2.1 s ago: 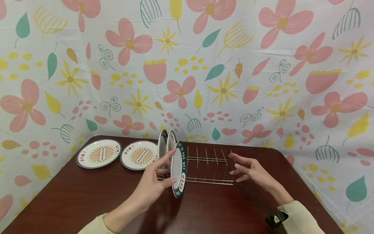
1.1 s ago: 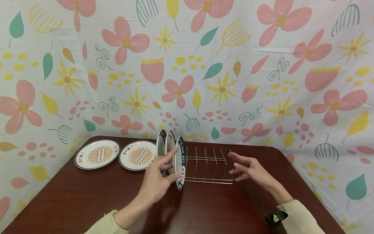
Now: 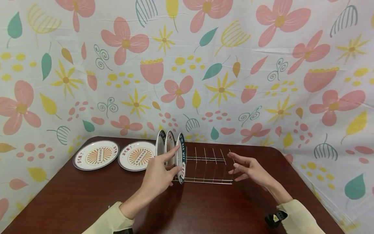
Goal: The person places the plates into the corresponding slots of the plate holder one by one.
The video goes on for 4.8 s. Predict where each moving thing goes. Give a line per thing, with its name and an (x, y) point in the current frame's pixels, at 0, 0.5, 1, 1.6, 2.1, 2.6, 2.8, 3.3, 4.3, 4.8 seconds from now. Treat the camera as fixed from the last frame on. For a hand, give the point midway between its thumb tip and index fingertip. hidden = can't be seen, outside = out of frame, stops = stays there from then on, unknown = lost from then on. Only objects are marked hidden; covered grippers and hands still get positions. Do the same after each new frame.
left hand: (188, 156) (188, 153) (188, 152) (187, 152) (186, 153) (183, 156) (179, 162) (155, 167) (129, 163) (129, 161)

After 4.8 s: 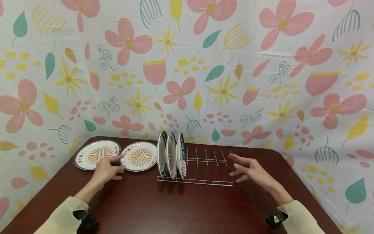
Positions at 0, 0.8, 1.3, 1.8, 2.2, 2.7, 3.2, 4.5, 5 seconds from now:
white plate with orange sunburst: (140, 157) (139, 158) (135, 166) (133, 168) (133, 170) (127, 180) (126, 179) (125, 177) (123, 177)
left hand: (130, 161) (130, 164) (123, 170) (119, 171) (120, 171) (116, 176) (115, 173) (116, 170) (116, 166)

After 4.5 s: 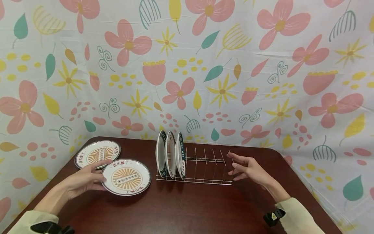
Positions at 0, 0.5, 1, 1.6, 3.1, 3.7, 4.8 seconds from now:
white plate with orange sunburst: (126, 177) (124, 176) (123, 179) (127, 182) (155, 209) (173, 200) (185, 179)
left hand: (117, 170) (116, 166) (115, 164) (120, 168) (150, 192) (171, 185) (189, 169)

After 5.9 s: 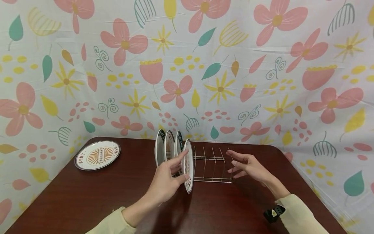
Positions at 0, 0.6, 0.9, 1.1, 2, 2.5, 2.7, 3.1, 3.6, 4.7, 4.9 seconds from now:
white plate with orange sunburst: (188, 166) (191, 161) (191, 159) (190, 158) (191, 156) stops
left hand: (195, 161) (198, 156) (199, 153) (199, 151) (201, 147) (200, 147) (197, 149) (196, 149) (193, 150) (114, 143) (107, 143)

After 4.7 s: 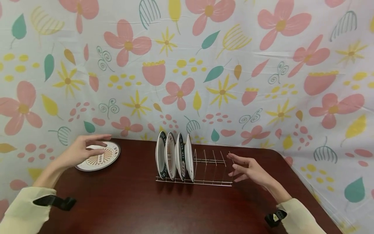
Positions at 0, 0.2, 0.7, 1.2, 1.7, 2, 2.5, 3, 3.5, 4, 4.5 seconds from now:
white plate with orange sunburst: (98, 157) (98, 157) (98, 157) (98, 157) (101, 157) (107, 159) (108, 159) (108, 159) (111, 162) (113, 165) (116, 166)
left hand: (115, 144) (107, 143) (98, 147) (93, 148) (94, 151) (100, 153) (100, 155) (99, 155) (102, 154) (106, 156) (109, 160)

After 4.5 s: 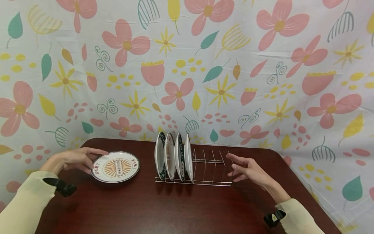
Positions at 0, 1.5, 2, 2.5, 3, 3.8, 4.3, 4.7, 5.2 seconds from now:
white plate with orange sunburst: (115, 167) (115, 165) (115, 164) (114, 166) (117, 176) (129, 192) (148, 207) (172, 214) (185, 189)
left hand: (108, 161) (107, 151) (108, 151) (107, 152) (107, 161) (122, 176) (141, 191) (163, 199) (181, 175)

